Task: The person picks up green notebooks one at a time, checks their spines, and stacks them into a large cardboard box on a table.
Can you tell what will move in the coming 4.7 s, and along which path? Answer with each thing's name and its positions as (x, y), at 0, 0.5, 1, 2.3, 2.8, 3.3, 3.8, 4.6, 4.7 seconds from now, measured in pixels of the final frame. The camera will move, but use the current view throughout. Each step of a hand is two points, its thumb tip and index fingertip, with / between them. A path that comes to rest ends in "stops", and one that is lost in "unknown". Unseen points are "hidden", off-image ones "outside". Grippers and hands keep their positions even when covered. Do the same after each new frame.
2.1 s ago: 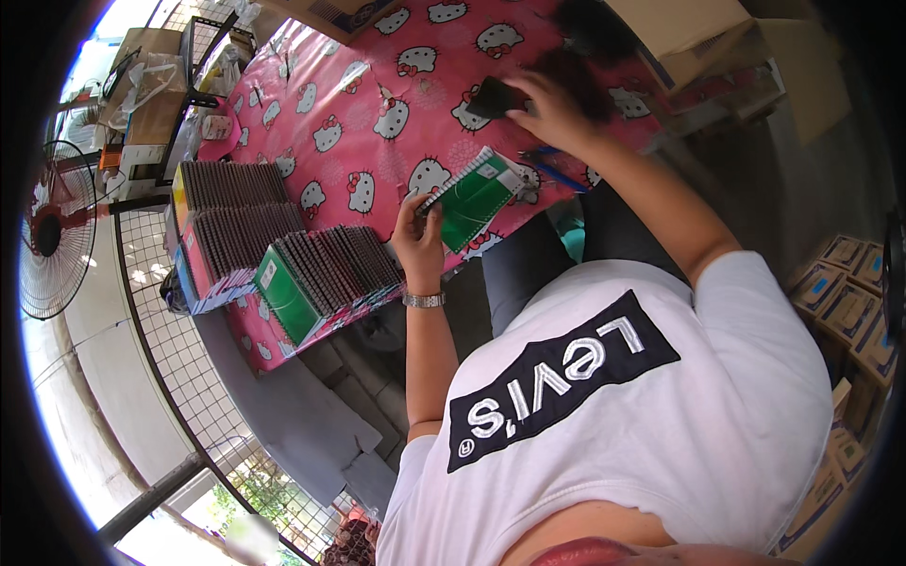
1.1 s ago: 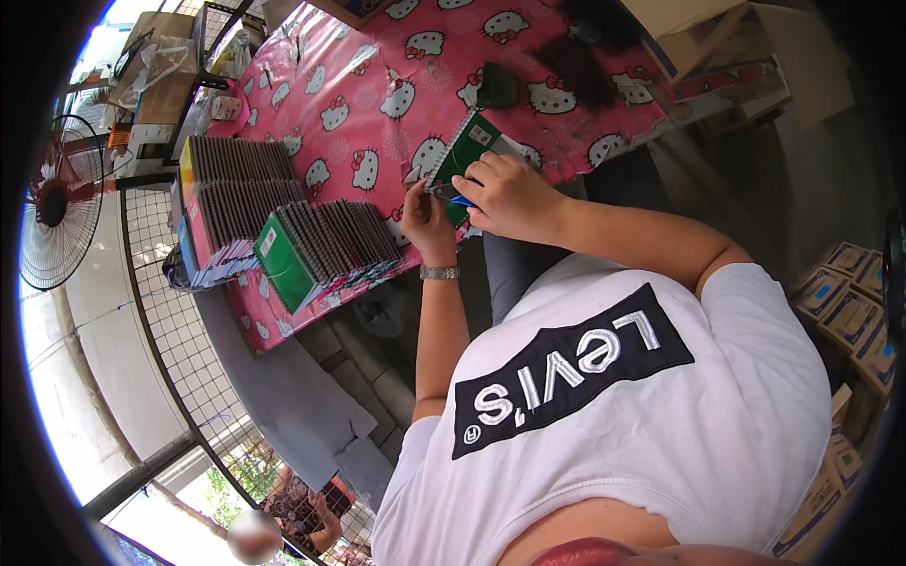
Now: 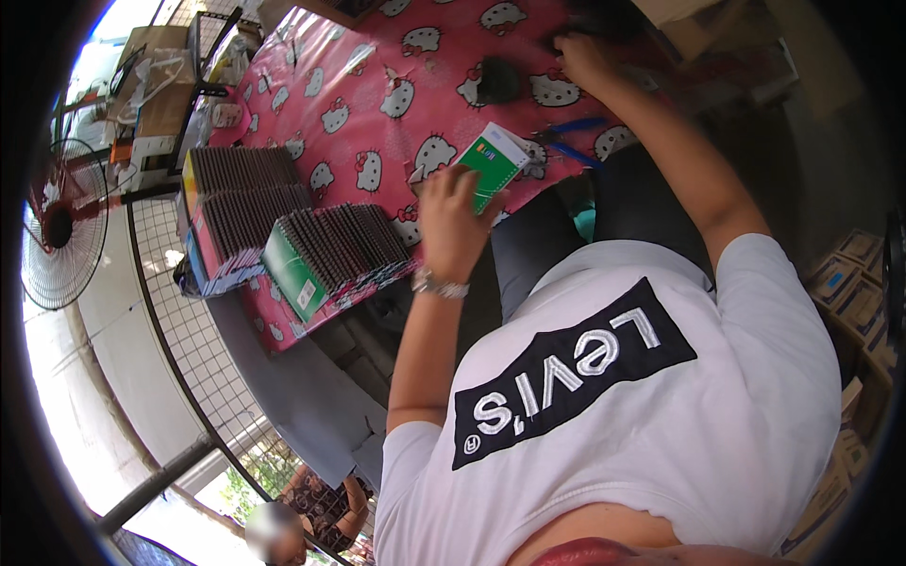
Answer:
dark green rubber pad: (497, 81) (497, 81) (497, 81) (497, 81) (497, 81) (497, 81) (497, 81) (508, 145) (508, 125)
left hand: (475, 193)/(467, 172) (492, 184)/(493, 176) (485, 177)/(490, 171) (486, 170)/(482, 152) (491, 174)/(487, 156) (495, 171)/(491, 155) (499, 173)/(490, 154) (494, 177)/(478, 162) (493, 176)/(476, 159)
right hand: (563, 55)/(558, 44) (545, 125)/(528, 114) (538, 168)/(521, 154) (513, 172)/(501, 145) (528, 150)/(512, 147) (523, 158)/(511, 152) (515, 160)/(499, 142) (527, 149)/(500, 152) (529, 147)/(499, 150)

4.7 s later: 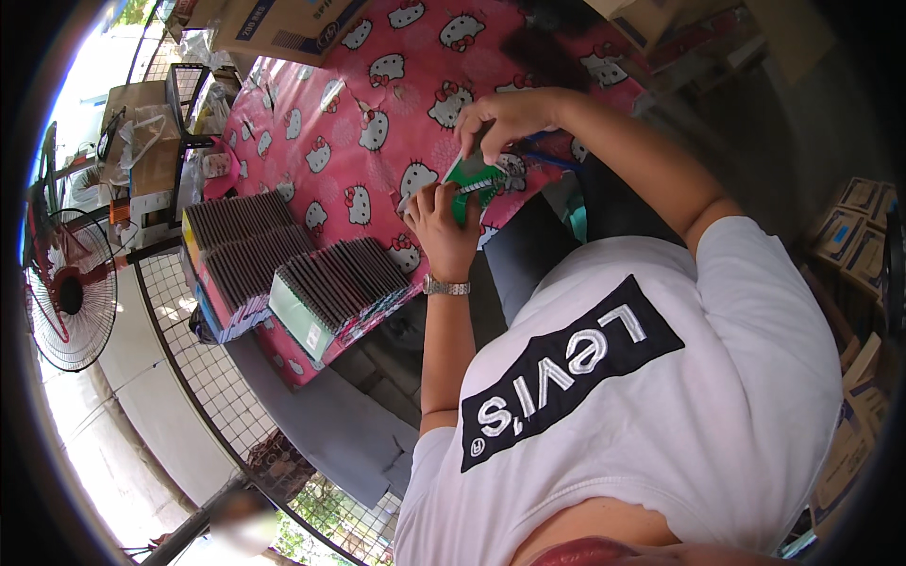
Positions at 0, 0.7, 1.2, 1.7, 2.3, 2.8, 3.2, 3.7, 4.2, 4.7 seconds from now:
green spiral notebook: (469, 187) (463, 191) (458, 192) (463, 191) (449, 171) (445, 184) (248, 315) (287, 304) (287, 306) (294, 315)
blue-handled pliers: (542, 153) (542, 153) (542, 153) (542, 153) (445, 241) (476, 236) (537, 164) (551, 155) stops
dark green rubber pad: (476, 149) (446, 181) (437, 179) (469, 100) stops
left hand: (474, 198)/(454, 184) (442, 205)/(427, 191) (438, 207)/(427, 194) (422, 211)/(412, 203) (420, 211)/(413, 199) (399, 228)/(390, 216) (239, 356)/(235, 350) (313, 316)/(297, 321) (327, 306)/(306, 320) (485, 200)/(476, 185)
right hand: (500, 167)/(472, 174) (467, 181)/(448, 178) (456, 184)/(439, 186) (526, 146)/(512, 112) (466, 236)/(442, 207) (485, 225)/(464, 205) (544, 134)/(531, 111) (525, 58)/(529, 40) (524, 28)/(520, 14) (511, 117)/(511, 116)

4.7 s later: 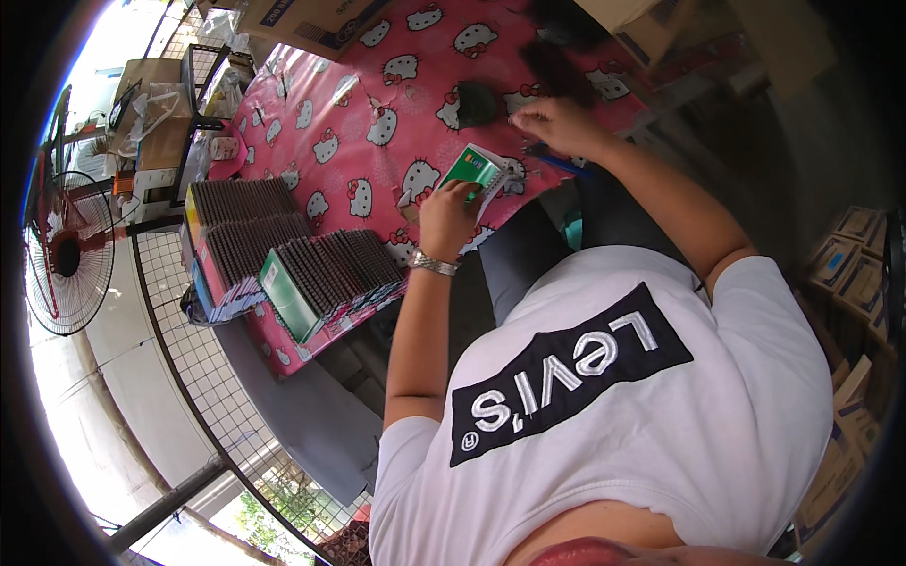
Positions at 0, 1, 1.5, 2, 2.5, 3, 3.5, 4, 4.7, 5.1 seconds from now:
dark green rubber pad: (476, 103) (476, 103) (476, 103) (476, 103) (476, 103) (476, 103) (472, 100) (483, 157) (511, 97) (511, 97)
left hand: (484, 201)/(476, 186) (475, 192)/(472, 179) (475, 193)/(470, 179) (458, 189)/(453, 171) (469, 185)/(465, 173) (471, 184)/(468, 170) (482, 191)/(472, 176) (479, 196)/(463, 184) (474, 187)/(460, 177) (473, 189)/(461, 178)
right hand: (515, 122)/(515, 121) (515, 184)/(504, 175) (514, 169)/(502, 164) (490, 151)/(494, 144) (490, 162)/(479, 157) (493, 173)/(480, 165) (473, 144)/(464, 124) (494, 161)/(479, 159) (488, 182)/(483, 163) (482, 183)/(478, 170)

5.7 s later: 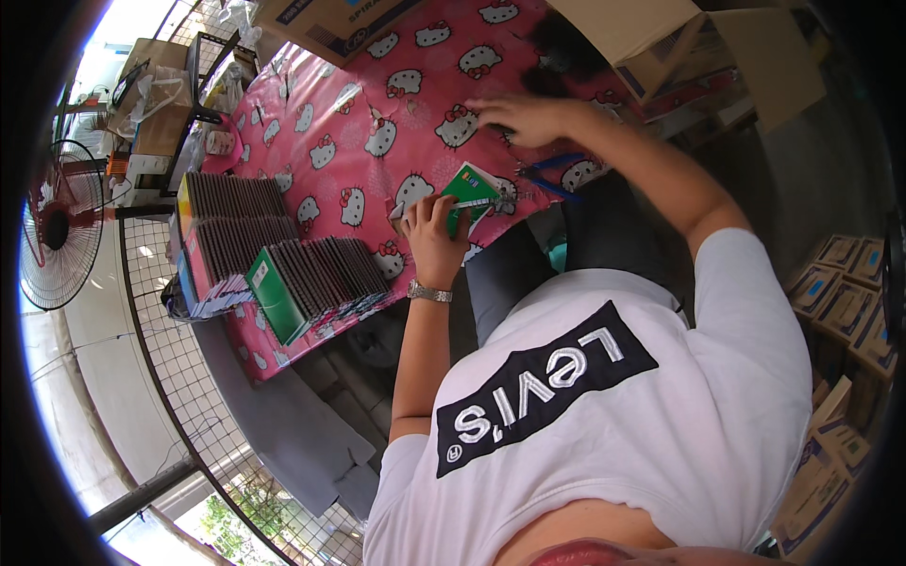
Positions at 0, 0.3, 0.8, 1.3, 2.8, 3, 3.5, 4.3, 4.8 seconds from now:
green spiral notebook: (467, 201) (458, 210) (457, 218) (454, 216) (450, 191) (404, 179) (274, 297) stops
blue-handled pliers: (545, 174) (545, 174) (545, 174) (545, 174) (424, 247) (462, 236) (546, 177) stops
dark green rubber pad: (507, 123) (478, 152) (471, 200) (450, 196) (483, 131) stops
left hand: (462, 215)/(451, 201) (454, 221)/(434, 209) (457, 224)/(438, 209) (449, 223)/(435, 207) (417, 226)/(411, 212) (378, 227)/(367, 212) (262, 279)/(251, 258) (479, 223)/(470, 209) (473, 217)/(469, 207)
right hand: (504, 148)/(486, 138) (497, 183)/(477, 172) (475, 205)/(465, 200) (462, 209)/(449, 200) (442, 250)/(432, 227) (462, 233)/(452, 205) (565, 93)/(570, 79) (563, 101)/(549, 77) (510, 194)/(497, 187)

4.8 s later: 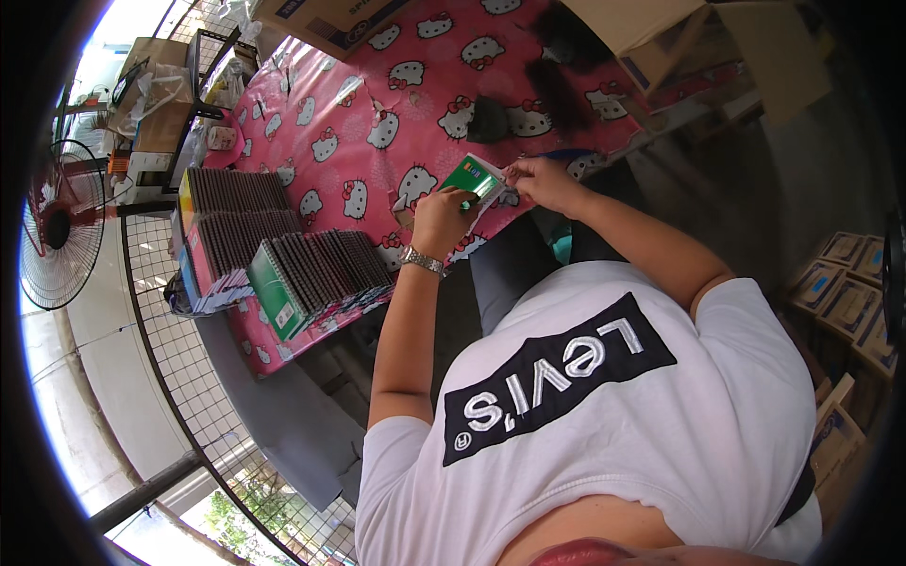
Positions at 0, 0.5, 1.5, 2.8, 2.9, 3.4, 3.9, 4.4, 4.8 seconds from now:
blue-handled pliers: (558, 158) (558, 158) (558, 158) (558, 158) (558, 158) (558, 158) (558, 158) (558, 158) (539, 173)
dark green rubber pad: (488, 120) (488, 120) (488, 120) (486, 167) (486, 161) (477, 163) (457, 179) (491, 121) (486, 120)
left hand: (477, 207)/(474, 197) (471, 203)/(465, 191) (464, 184)/(457, 173) (480, 196)/(462, 178) (480, 198)/(462, 182) (466, 200)/(450, 184) (441, 206)/(432, 192) (423, 205)/(417, 194) (428, 202)/(416, 193)
right hand: (515, 184)/(502, 176) (507, 189)/(499, 181) (495, 169)/(483, 163) (502, 166)/(488, 170) (501, 160)/(488, 164) (484, 152)/(473, 163) (467, 162)/(456, 170) (503, 138)/(500, 105) (555, 186)/(545, 148)

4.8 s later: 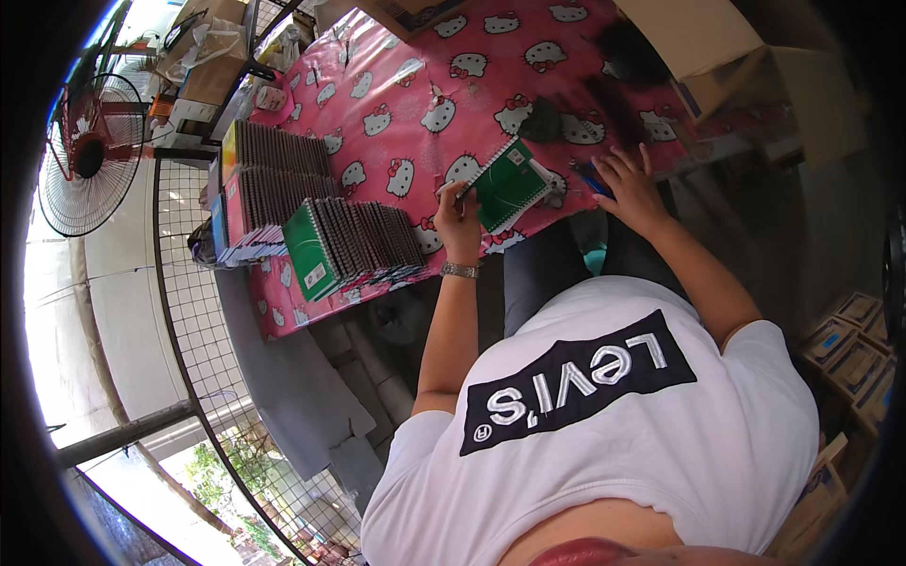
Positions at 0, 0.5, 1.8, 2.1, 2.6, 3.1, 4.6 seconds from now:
green spiral notebook: (505, 185) (504, 177) (305, 242) stops
green spiral notebook: hidden hidden (510, 191) (511, 184) (509, 183) (510, 178) (525, 181)
blue-handled pliers: (592, 178) (503, 216) (614, 167) stops
left hand: (475, 190)/(465, 179) (470, 192)/(467, 181) (291, 285)/(281, 284) (516, 211)/(512, 190) (521, 206)/(521, 195) (515, 200)/(510, 184) (531, 177)/(517, 172)
right hand: (600, 197)/(596, 158) (517, 230)/(503, 194) (582, 127)/(581, 109) (584, 110)/(580, 93) (557, 184)/(546, 183) (552, 195)/(543, 181) (548, 177)/(533, 169)

